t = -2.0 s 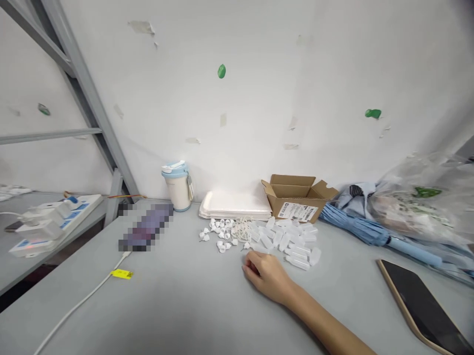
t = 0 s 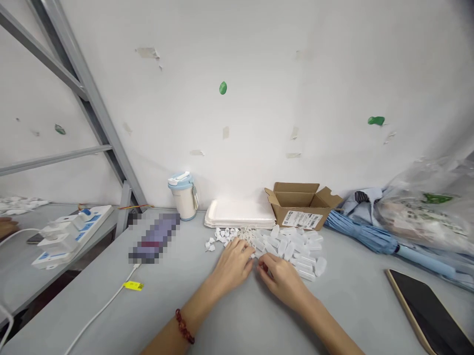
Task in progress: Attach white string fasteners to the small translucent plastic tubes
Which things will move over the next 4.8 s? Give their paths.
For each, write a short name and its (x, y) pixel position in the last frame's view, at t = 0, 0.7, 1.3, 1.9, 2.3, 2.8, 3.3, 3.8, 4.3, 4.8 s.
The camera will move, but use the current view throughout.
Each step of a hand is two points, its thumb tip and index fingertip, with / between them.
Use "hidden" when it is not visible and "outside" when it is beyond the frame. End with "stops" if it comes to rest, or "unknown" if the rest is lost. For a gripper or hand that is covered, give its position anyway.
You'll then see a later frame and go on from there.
small translucent plastic tube: hidden hidden (259, 244) (260, 253) (258, 257) (255, 260) (250, 272) (240, 282) (225, 289) (213, 284)
left hand: (252, 260)/(256, 257) (239, 248)/(239, 242) (238, 238)/(240, 241) (249, 244)/(247, 256) (254, 251)/(255, 259) (257, 257)/(259, 254) (244, 275)/(256, 267) (239, 296)/(246, 276) (222, 302)/(232, 277) (205, 296)/(220, 273)
right hand: (263, 267)/(261, 271) (263, 266)/(258, 261) (264, 264)/(261, 257) (263, 261)/(260, 251) (261, 267)/(255, 250) (258, 266)/(254, 254) (248, 272)/(251, 270) (239, 278)/(239, 278) (231, 303)/(227, 279) (227, 325)/(216, 284)

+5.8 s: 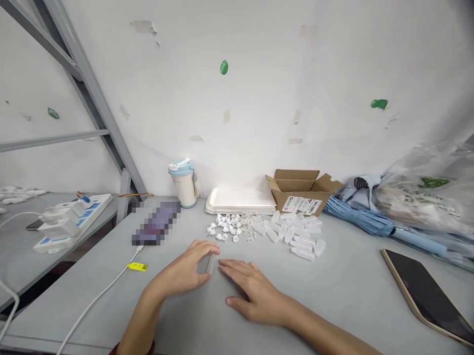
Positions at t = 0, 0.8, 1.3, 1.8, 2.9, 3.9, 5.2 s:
small translucent plastic tube: hidden hidden hidden (261, 228) (260, 231) (255, 242) (255, 242)
left hand: (204, 274)/(221, 255) (213, 272)/(222, 251) (240, 242)/(246, 241) (248, 249)/(253, 254) (244, 234)/(247, 232) (247, 238)/(253, 238) (255, 236)/(258, 244)
right hand: (230, 306)/(218, 267) (233, 305)/(220, 268) (259, 251)/(250, 242) (274, 236)/(269, 235) (267, 237)/(265, 239) (257, 251)/(254, 231) (258, 246)/(251, 236)

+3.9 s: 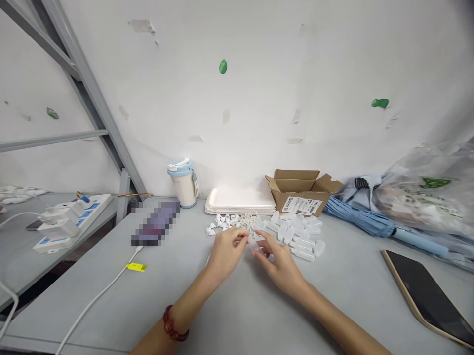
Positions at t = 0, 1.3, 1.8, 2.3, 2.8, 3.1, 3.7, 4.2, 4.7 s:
small translucent plastic tube: (254, 243) (254, 243) (254, 247) (250, 254) (222, 258) (219, 259) (219, 260) stops
left hand: (246, 238)/(252, 238) (254, 236)/(257, 245) (255, 246)/(260, 241) (254, 270)/(257, 248) (217, 276)/(224, 252) (214, 276)/(224, 254) (216, 277)/(227, 250) (249, 243)/(256, 240) (257, 250)/(259, 239)
right hand: (256, 251)/(254, 231) (256, 247)/(250, 236) (256, 243)/(255, 243) (250, 248)/(249, 251) (233, 291)/(227, 257) (230, 308)/(222, 264) (229, 310)/(221, 269) (262, 255)/(249, 255) (264, 245)/(250, 233)

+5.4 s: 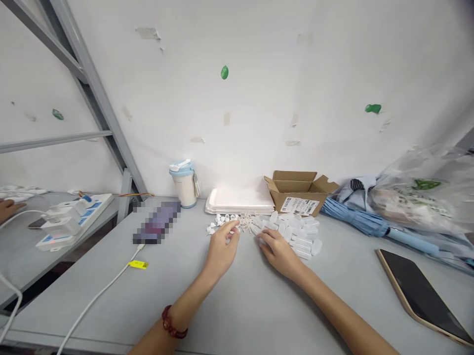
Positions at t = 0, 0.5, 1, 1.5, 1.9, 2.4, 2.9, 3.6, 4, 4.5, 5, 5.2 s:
small translucent plastic tube: (256, 230) (256, 233) (252, 239) (253, 242) (253, 241) (253, 242) (252, 246) (233, 256) (225, 261) stops
white string fastener: (238, 226) (243, 228) (247, 232) (250, 237) hidden hidden hidden hidden hidden hidden hidden hidden
left hand: (238, 229)/(241, 221) (243, 233)/(241, 225) (246, 236)/(249, 231) (247, 240)/(254, 234) (247, 239)/(254, 236) (245, 240)/(253, 235) (249, 255)/(258, 239) (229, 267)/(237, 247) (219, 274)/(233, 253) (218, 271)/(233, 253) (221, 275)/(231, 254) (230, 267)/(233, 251)
right hand: (263, 243)/(256, 238) (262, 237)/(266, 242) (255, 248)/(252, 236) (254, 250)/(251, 232) (255, 249)/(253, 234) (253, 248)/(256, 239) (252, 246)/(254, 241) (242, 272)/(236, 258) (239, 285)/(228, 264) (238, 288)/(227, 267) stops

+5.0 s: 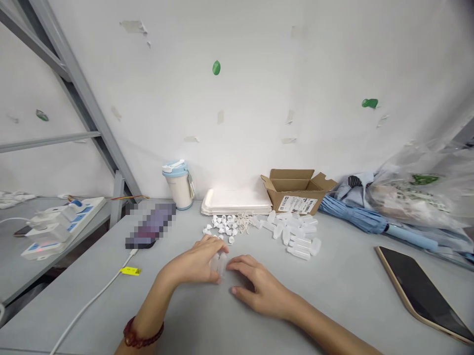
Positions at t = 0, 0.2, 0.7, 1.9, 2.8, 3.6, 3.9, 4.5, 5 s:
small translucent plastic tube: hidden hidden hidden (260, 229) (256, 238) stops
white string fastener: hidden hidden hidden (240, 224) (242, 226) (244, 227) (243, 226) (247, 228) (250, 234)
left hand: (218, 280)/(228, 257) (227, 271)/(230, 253) (232, 237)/(238, 237) (240, 227)/(245, 213) (242, 226)/(242, 225) (243, 226)/(244, 225) (242, 224)/(242, 223) (247, 230)/(247, 228) (253, 237)/(253, 238)
right hand: (236, 292)/(224, 271) (236, 293)/(223, 273) (255, 247)/(246, 239) (266, 234)/(259, 230) (261, 243)/(254, 233) (257, 245)/(252, 233) stops

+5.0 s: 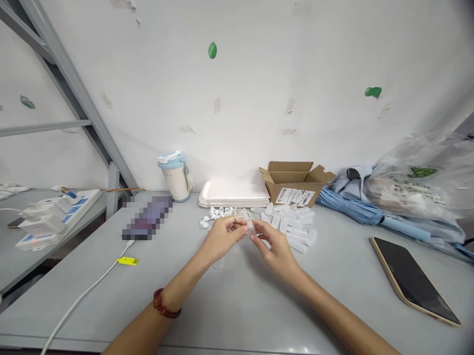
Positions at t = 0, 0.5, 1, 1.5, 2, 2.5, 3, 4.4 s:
small translucent plastic tube: (250, 229) (249, 231) (248, 233) (247, 233) (248, 230) (247, 234) (242, 245) (228, 255)
left hand: (250, 228)/(249, 229) (250, 228)/(249, 231) (248, 226)/(247, 230) (245, 230)/(249, 221) (251, 240)/(255, 223) (250, 245)/(253, 223) (241, 255)/(252, 239) (225, 269)/(235, 245)
right hand: (253, 236)/(247, 223) (252, 237)/(248, 223) (250, 239)/(248, 226) (250, 237)/(245, 227) (252, 235)/(244, 224) (252, 235)/(242, 224) (243, 244)/(240, 235) (237, 266)/(232, 244)

